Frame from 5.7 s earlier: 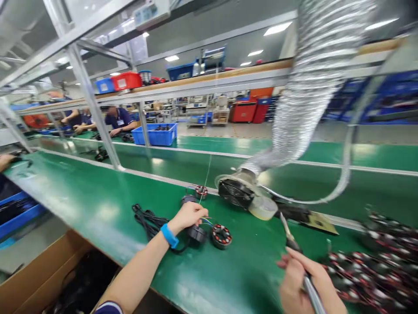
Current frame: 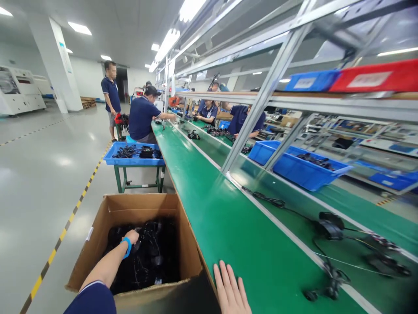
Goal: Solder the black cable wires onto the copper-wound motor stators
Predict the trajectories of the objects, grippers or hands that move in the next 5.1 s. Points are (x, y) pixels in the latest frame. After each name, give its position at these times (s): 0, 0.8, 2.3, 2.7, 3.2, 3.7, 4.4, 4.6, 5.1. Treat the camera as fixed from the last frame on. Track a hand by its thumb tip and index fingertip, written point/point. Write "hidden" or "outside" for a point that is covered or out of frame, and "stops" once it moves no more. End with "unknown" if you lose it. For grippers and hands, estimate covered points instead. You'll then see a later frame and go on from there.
bundle of black cables with round caps: hidden (150, 240) outside hidden hidden hidden hidden outside outside

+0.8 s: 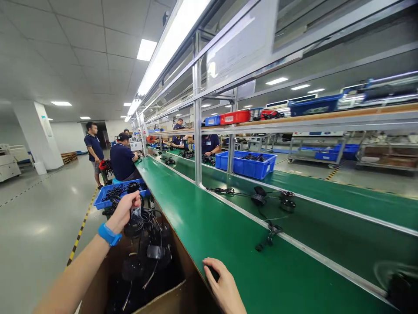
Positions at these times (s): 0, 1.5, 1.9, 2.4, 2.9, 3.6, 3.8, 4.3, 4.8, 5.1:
bundle of black cables with round caps: (142, 237) (276, 271) (355, 289) (385, 298) outside (311, 222) (282, 207) (239, 259) (237, 263) (238, 268)
left hand: (141, 191)/(138, 201) outside (240, 279)/(246, 277) (298, 295)/(293, 267) (275, 237)/(276, 240) (264, 209)/(262, 208) (239, 201)/(243, 200) (210, 240)/(218, 234) (231, 234)/(239, 236) (275, 250)/(270, 256)
right hand: (207, 265)/(203, 264) (251, 273)/(249, 250) (360, 231)/(374, 227) (348, 253)/(371, 248) outside (304, 199)/(312, 186) (285, 211)/(281, 189) (252, 287)/(230, 260) (296, 268)/(285, 265) (305, 276)/(297, 263)

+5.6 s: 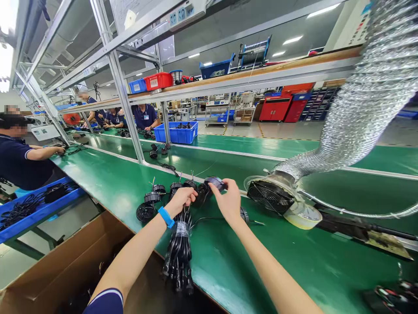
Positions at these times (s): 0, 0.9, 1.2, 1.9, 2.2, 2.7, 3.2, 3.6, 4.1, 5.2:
bundle of black cables with round caps: (181, 225) (178, 224) (179, 224) (180, 225) (181, 226) (182, 227) (181, 227) (182, 229) (181, 229) (180, 235)
left hand: (195, 188)/(198, 197) (192, 190)/(194, 195) (191, 187)/(192, 191) (176, 189)/(176, 185) (178, 190)/(178, 184) (189, 184)/(191, 177) (171, 185)/(169, 178) (179, 183)/(176, 175) (177, 177)/(170, 172) (143, 213)/(132, 204)
right hand: (210, 186)/(217, 184) (196, 197)/(198, 186) (209, 190)/(205, 177) (191, 197)/(185, 195) (181, 201)/(183, 197) (177, 199)/(180, 196) (183, 192)/(179, 186) (184, 194)/(180, 188) (193, 190)/(194, 191) (166, 209)/(162, 203)

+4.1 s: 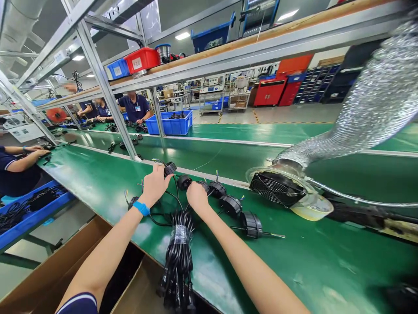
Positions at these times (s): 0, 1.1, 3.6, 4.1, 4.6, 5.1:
bundle of black cables with round caps: (181, 231) (180, 240) hidden (245, 238) (219, 227) (207, 189)
left hand: (172, 174)/(165, 169) (137, 218)/(124, 209) unknown
right hand: (191, 187)/(192, 188) (162, 212)/(158, 206) unknown

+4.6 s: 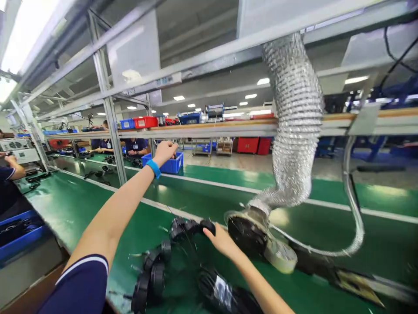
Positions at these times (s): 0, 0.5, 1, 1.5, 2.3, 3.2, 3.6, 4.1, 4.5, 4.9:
bundle of black cables with round caps: (196, 275) (189, 230) (184, 242) (174, 262) (171, 257) stops
small blue bin of black sleeves: (189, 118) (189, 119) (176, 122) (151, 200) (155, 205) stops
left hand: (176, 145)/(175, 151) (182, 113)/(179, 117) (160, 121)/(160, 128) (141, 202)/(143, 208) (159, 209)/(160, 209) (154, 206)/(158, 205) (155, 204)/(157, 204) (155, 203)/(157, 202) (163, 201)/(164, 200) (156, 203)/(159, 202)
right hand: (205, 228)/(210, 223) (208, 217)/(210, 219) (207, 213)/(203, 219) (184, 211)/(181, 213) (182, 215)/(180, 226) (183, 215)/(183, 222) stops

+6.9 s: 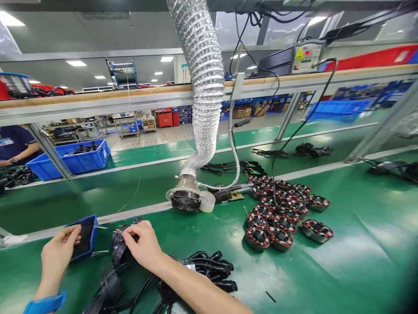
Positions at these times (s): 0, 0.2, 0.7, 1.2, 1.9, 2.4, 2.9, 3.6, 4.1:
bundle of black cables with round caps: (163, 281) (164, 280) (129, 301) (127, 303) (127, 304) (129, 303) (127, 305) (146, 299) (168, 279)
small black heat-shrink sleeve: hidden (105, 226) (115, 231) (116, 229) (117, 230) (121, 232) (111, 229) (114, 229) (118, 230)

